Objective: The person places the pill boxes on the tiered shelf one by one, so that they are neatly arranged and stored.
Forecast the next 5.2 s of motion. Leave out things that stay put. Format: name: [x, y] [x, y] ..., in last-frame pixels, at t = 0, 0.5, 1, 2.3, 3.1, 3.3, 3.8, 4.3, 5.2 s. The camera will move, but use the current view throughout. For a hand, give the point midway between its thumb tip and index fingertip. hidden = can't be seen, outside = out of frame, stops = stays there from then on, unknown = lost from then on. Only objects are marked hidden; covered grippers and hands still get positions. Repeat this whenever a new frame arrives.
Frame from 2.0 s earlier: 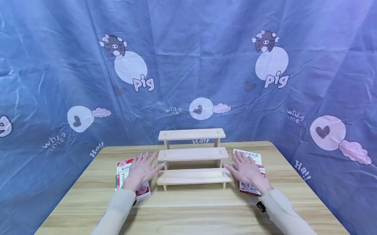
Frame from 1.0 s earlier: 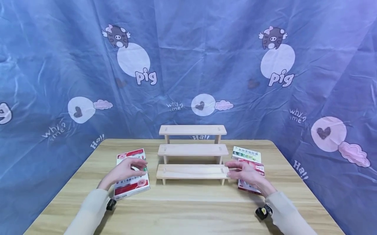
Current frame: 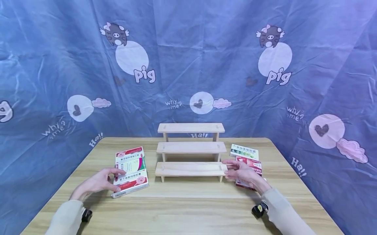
red and white pill box: [131, 183] [131, 185] [130, 186] [137, 153] [142, 140] [146, 136] [157, 130] [168, 127] [185, 125]
left hand: [124, 185] [126, 188] [126, 189] [131, 158] [134, 142] [137, 140] [148, 133] [161, 131] [177, 128]

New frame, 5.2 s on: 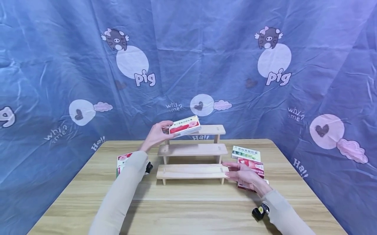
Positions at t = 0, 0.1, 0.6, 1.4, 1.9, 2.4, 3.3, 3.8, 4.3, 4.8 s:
red and white pill box: [185, 127] [187, 127] [195, 127] [202, 128] stops
left hand: [178, 130] [179, 131] [188, 131] [197, 127] [198, 126] [198, 126] [190, 123] [179, 125] [167, 129] [158, 134]

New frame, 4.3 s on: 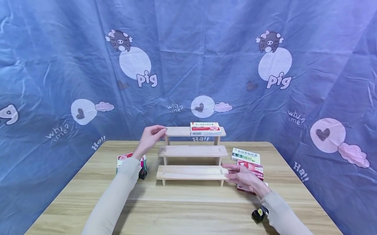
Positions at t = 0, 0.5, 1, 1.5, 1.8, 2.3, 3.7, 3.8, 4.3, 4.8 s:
white, magenta and green pill box: [143, 166] [143, 166] [143, 166] [143, 166] [143, 166] [143, 166] [134, 173] [133, 173] [133, 173] [137, 172]
left hand: [168, 130] [159, 134] [151, 145] [144, 156] [137, 162] [130, 169] [126, 178] stops

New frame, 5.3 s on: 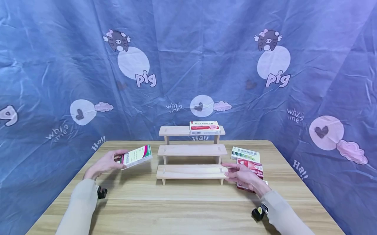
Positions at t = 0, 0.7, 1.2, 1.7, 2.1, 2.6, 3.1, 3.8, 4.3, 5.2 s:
white, magenta and green pill box: [136, 156] [149, 137] [160, 130] [170, 130] [174, 128] stops
left hand: [128, 161] [141, 143] [153, 135] [163, 134] [167, 133] [168, 131] [168, 130] [165, 128] [163, 127] [146, 145]

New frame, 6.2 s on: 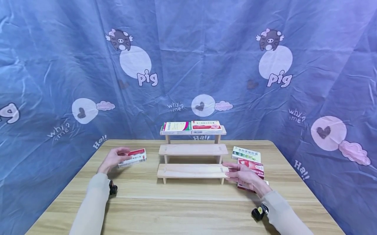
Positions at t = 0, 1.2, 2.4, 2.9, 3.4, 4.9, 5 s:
red and white pill box: [133, 157] [133, 157] [139, 150] [143, 148] [149, 148] [176, 147] [177, 146]
left hand: [132, 155] [128, 162] [130, 156] [134, 154] [141, 152] [169, 149] [169, 148]

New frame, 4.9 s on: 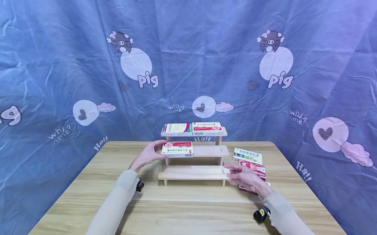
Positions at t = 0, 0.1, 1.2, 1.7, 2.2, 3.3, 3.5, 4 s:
left hand: [170, 150] [170, 150] [170, 151] [166, 145] [159, 151] [163, 172] stops
right hand: [231, 173] [231, 172] [231, 173] [233, 173] [242, 173] [267, 180] [270, 183] [270, 187]

